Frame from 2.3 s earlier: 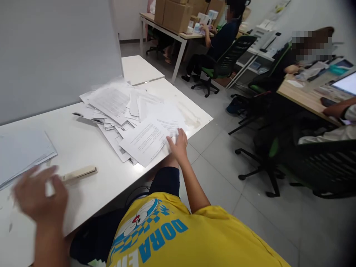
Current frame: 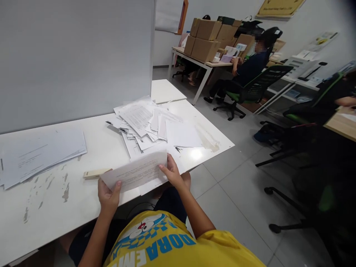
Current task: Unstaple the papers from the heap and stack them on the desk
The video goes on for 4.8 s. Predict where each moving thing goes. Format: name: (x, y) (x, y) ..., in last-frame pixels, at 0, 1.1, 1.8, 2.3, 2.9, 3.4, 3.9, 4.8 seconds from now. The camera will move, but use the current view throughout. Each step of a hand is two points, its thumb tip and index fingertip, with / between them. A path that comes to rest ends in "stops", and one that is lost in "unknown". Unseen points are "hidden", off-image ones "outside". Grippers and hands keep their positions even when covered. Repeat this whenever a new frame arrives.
printed paper set with dense text: (136, 171) (134, 181) (138, 181) (139, 180) (152, 171) (86, 162) (76, 159) (56, 153)
printed paper set with sparse text: hidden (177, 153) (177, 153) (177, 153) (177, 153) (177, 153) (185, 161) (193, 124)
left hand: (119, 180)/(109, 173) (117, 176)/(115, 173) (101, 184)/(105, 173) (105, 185)/(116, 169) (105, 182)/(106, 167) (66, 169)/(51, 164) unknown
right hand: (160, 163)/(160, 152) (153, 174)/(151, 165) (156, 176)/(154, 167) (156, 176)/(155, 167) (167, 169)/(168, 157) (158, 167)/(159, 155) (183, 176)/(180, 163) (185, 130)/(181, 122)

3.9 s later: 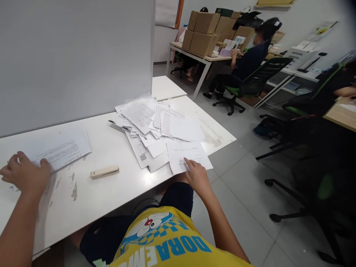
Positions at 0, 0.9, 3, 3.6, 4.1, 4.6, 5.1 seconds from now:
printed paper set with dense text: (82, 158) (59, 155) stops
printed paper set with sparse text: (189, 156) (196, 120) (190, 128) (191, 128) (146, 163) (141, 167) (138, 174)
right hand: (188, 171)/(183, 159) (188, 126)/(184, 118) (173, 130)/(177, 123) (180, 128)/(180, 127) (151, 188)/(141, 175) (154, 186)/(146, 175) (161, 167)/(158, 161)

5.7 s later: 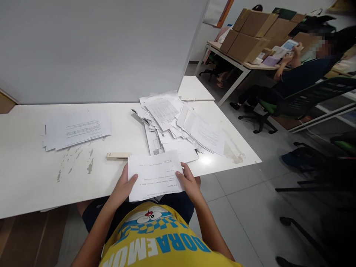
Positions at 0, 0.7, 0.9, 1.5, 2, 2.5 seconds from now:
printed paper set with sparse text: (156, 175) (159, 173) (155, 170) (155, 171) (153, 171) (156, 167)
left hand: (139, 173)/(133, 160) (135, 174)/(126, 159) (130, 174)/(121, 161) (129, 168)/(130, 156) (123, 168)/(130, 153) (123, 167)/(132, 155)
right hand: (177, 170)/(176, 165) (180, 171)/(182, 162) (176, 169)/(178, 160) (174, 171)/(176, 160) (172, 169)/(173, 159) (172, 168)/(173, 158)

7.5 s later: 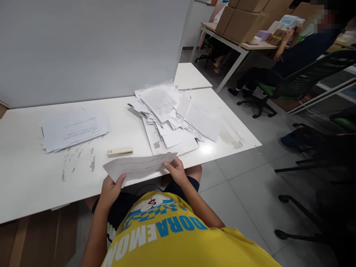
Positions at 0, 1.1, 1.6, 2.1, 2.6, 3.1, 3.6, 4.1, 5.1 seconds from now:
printed paper set with short paragraphs: (140, 165) (156, 164) (156, 162) (170, 158) (75, 123) (81, 122) stops
mostly blank paper set with faint table: (202, 121) (202, 121) (202, 121) (202, 121) (202, 121) (208, 121) (213, 122) (212, 120) (154, 158)
left hand: (125, 174)/(122, 172) (124, 165)/(130, 150) (129, 157)/(134, 150) (134, 160)/(129, 146) (71, 136)/(41, 121) (71, 134)/(68, 123) (71, 135)/(71, 126) (71, 135)/(71, 126) (133, 166)/(128, 156)
right hand: (164, 161)/(161, 158) (171, 159)/(169, 158) (171, 157)/(168, 156) (189, 154)/(185, 154) (189, 136)/(185, 133) (193, 121)/(192, 118) (191, 116)/(196, 114) (203, 113)/(198, 117) (177, 150)/(178, 139)

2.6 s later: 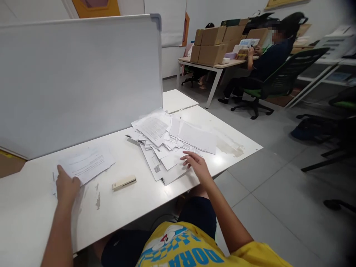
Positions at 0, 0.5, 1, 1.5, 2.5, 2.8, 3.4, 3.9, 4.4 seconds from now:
mostly blank paper set with faint table: (198, 137) (205, 137) (209, 137) (208, 136) (157, 185) (152, 189) (150, 185) (163, 190) (163, 188)
left hand: (83, 176)/(59, 166) (83, 173)/(80, 164) (83, 175)/(82, 166) (83, 174)/(83, 166) (139, 197)/(134, 187) (132, 198)/(126, 192) (129, 192)/(123, 186) (130, 196)/(128, 184) (133, 195)/(132, 180)
right hand: (187, 156)/(183, 154) (190, 139)/(189, 137) (188, 135)/(192, 132) (197, 131)/(194, 135) (178, 173)/(178, 161) (179, 176)/(178, 174) (178, 181)/(177, 181) (182, 183)/(177, 174) (181, 182)/(177, 174)

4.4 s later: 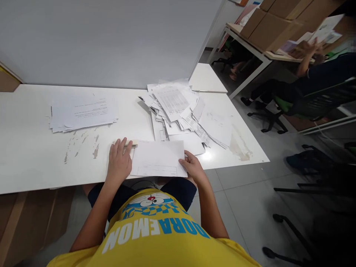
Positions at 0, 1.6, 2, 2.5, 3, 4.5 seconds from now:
mostly blank paper set with faint table: (159, 159) (161, 159) (167, 153) (87, 108) stops
left hand: (129, 156)/(132, 141) (127, 150)/(135, 139) (138, 154)/(135, 139) (84, 117)/(77, 107) (77, 119)/(70, 112) (74, 120)/(75, 119)
right hand: (179, 160)/(177, 152) (183, 156)/(180, 150) (193, 153)/(189, 146) (195, 116)/(201, 111) (196, 119)/(199, 115) (200, 112)/(199, 113)

